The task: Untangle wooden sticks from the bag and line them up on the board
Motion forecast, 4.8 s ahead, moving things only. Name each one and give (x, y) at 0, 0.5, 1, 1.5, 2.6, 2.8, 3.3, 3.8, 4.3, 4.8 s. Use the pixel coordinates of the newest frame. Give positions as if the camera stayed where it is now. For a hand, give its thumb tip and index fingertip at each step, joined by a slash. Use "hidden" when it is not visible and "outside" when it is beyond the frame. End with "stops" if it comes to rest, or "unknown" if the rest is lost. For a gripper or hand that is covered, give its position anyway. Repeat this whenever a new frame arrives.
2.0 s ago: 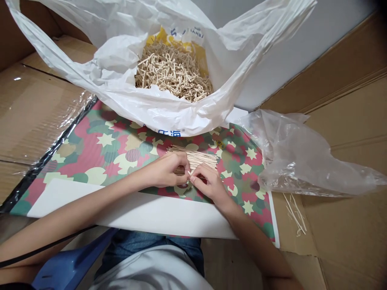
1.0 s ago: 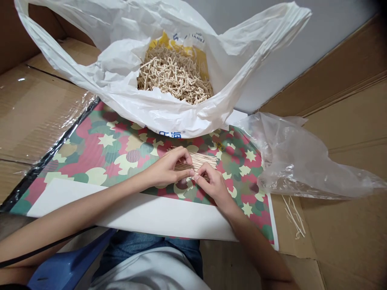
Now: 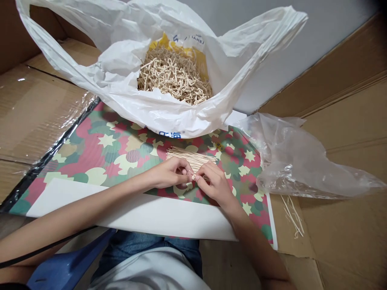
thin beige flexible stick: (193, 177) (195, 176) (195, 175) (197, 174) (197, 171) (199, 170) (200, 185) (199, 185) (198, 190) (200, 189)
left hand: (195, 180)/(193, 179) (195, 178)/(193, 178) (194, 177)/(193, 177) (193, 172)/(194, 166) (197, 167)/(192, 169) (196, 166)/(191, 167) (200, 182)/(197, 181) (201, 180)/(196, 181) (201, 184)/(188, 192) (200, 184)/(184, 192)
right hand: (198, 175)/(199, 182) (199, 174)/(201, 179) (198, 174)/(201, 179) (199, 173)/(200, 177) (205, 174)/(207, 181) (207, 174)/(209, 181) (198, 178)/(194, 189) (200, 181)/(197, 191) (198, 188)/(201, 198) (203, 187)/(211, 201)

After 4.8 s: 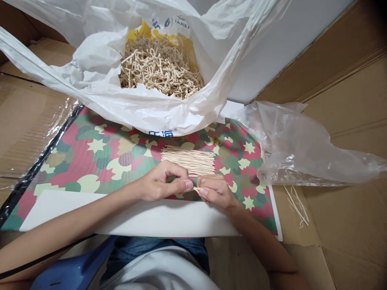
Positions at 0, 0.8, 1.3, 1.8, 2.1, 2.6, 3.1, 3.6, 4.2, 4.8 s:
left hand: (195, 185)/(179, 195) (182, 173)/(185, 174) (127, 55)/(124, 39) (168, 152)/(167, 155) (171, 166)/(168, 166) (174, 166)/(171, 168) (175, 165)/(171, 167) (173, 166)/(172, 167) (181, 168)/(177, 174) (177, 162)/(177, 165)
right hand: (199, 187)/(209, 200) (218, 165)/(207, 161) (204, 164)/(199, 165) (200, 157)/(199, 160) (200, 161)/(199, 164) (199, 164)/(198, 168) (194, 168)/(193, 170) (192, 169)/(190, 169) (201, 167)/(197, 172) (197, 166)/(196, 169)

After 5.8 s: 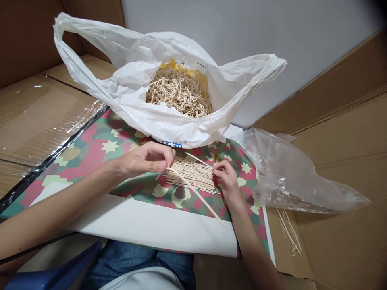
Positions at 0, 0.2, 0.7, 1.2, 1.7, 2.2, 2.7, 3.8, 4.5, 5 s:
thin beige flexible stick: (192, 188) (188, 188) (186, 177) (188, 181) (187, 188) (187, 189) (191, 191) (191, 182) (191, 182) (182, 185)
thin beige flexible stick: (201, 161) (193, 165) hidden hidden hidden hidden hidden hidden hidden hidden
left hand: (171, 168)/(166, 172) (168, 174)/(165, 178) (188, 174)/(183, 180) (191, 175)/(191, 177) (191, 176)/(191, 178) (192, 177)/(192, 179) (192, 184)/(193, 182) (194, 181)/(191, 183) (194, 182)/(189, 184) (182, 187)/(178, 190)
right hand: (215, 170)/(215, 171) (203, 175)/(201, 175) (199, 185)/(197, 190) (192, 184)/(190, 189) (187, 188)/(189, 190) (188, 188)/(188, 189) (192, 186)/(191, 186) (197, 180)/(198, 185) (195, 183)/(196, 188) (185, 190)/(185, 194)

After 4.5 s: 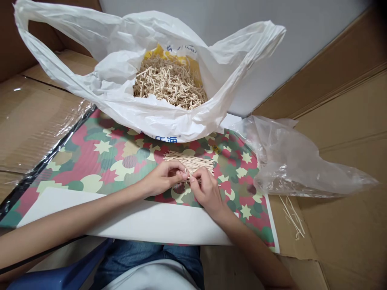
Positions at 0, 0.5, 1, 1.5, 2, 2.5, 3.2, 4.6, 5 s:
thin beige flexible stick: (188, 177) (180, 180) (179, 184) (178, 186) (187, 175) (182, 181) (190, 186) (189, 180) (189, 181)
left hand: (191, 177)/(186, 179) (180, 182)/(177, 186) (178, 181)/(175, 186) (178, 184)/(177, 188) (187, 177)/(186, 177) (186, 183)/(182, 186) (184, 185)/(182, 184) (189, 177)/(184, 179) (191, 181)/(190, 178)
right hand: (193, 177)/(194, 182) (184, 185)/(184, 189) (183, 182)/(185, 186) (183, 185)/(184, 190) (189, 175)/(191, 180) (187, 180)/(188, 186) (188, 180)/(191, 187) (193, 177)/(191, 184) (193, 185)/(194, 189)

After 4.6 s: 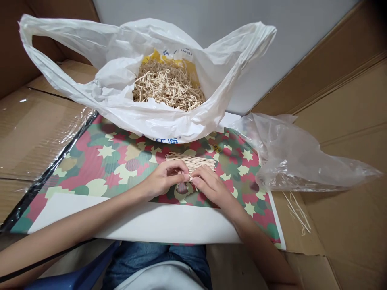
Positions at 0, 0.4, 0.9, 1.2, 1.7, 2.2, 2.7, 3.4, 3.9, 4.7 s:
thin beige flexible stick: (191, 180) (192, 181) (187, 183) (187, 187) (190, 191) (192, 190) (191, 189) (193, 192) (193, 207) (191, 212)
left hand: (191, 177)/(186, 179) (193, 181)/(192, 177) (193, 186)/(188, 184) (194, 193)/(191, 190) (194, 195)/(189, 191) (193, 195)/(193, 187) (191, 187)/(190, 188) (190, 190)/(188, 189) (192, 204)/(185, 211) (191, 212)/(176, 219)
right hand: (195, 177)/(194, 184) (195, 184)/(196, 188) (193, 184)/(195, 186) (191, 189)/(195, 190) (195, 191)/(197, 192) (194, 192)/(197, 197) (192, 185)/(192, 191) (196, 193)/(199, 200) (195, 206)/(200, 215) (192, 212)/(199, 223)

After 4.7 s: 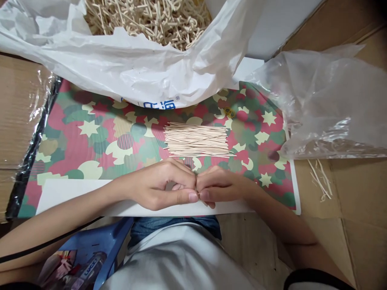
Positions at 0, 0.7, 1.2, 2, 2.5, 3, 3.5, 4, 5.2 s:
thin beige flexible stick: (198, 196) (196, 203) (196, 178) hidden hidden hidden hidden hidden hidden
thin beige flexible stick: hidden hidden hidden hidden hidden hidden (192, 147) (193, 158) (190, 158)
left hand: (198, 198)/(179, 206) (191, 213)/(165, 217) (185, 183)/(183, 177) unknown
right hand: (200, 195)/(208, 205) (206, 198)/(222, 197) (203, 181)/(208, 188) (222, 143)/(215, 138) (229, 140)/(226, 148) (203, 139)/(202, 141) (209, 141)/(207, 146) (194, 163)/(197, 167) (194, 158)/(197, 162)

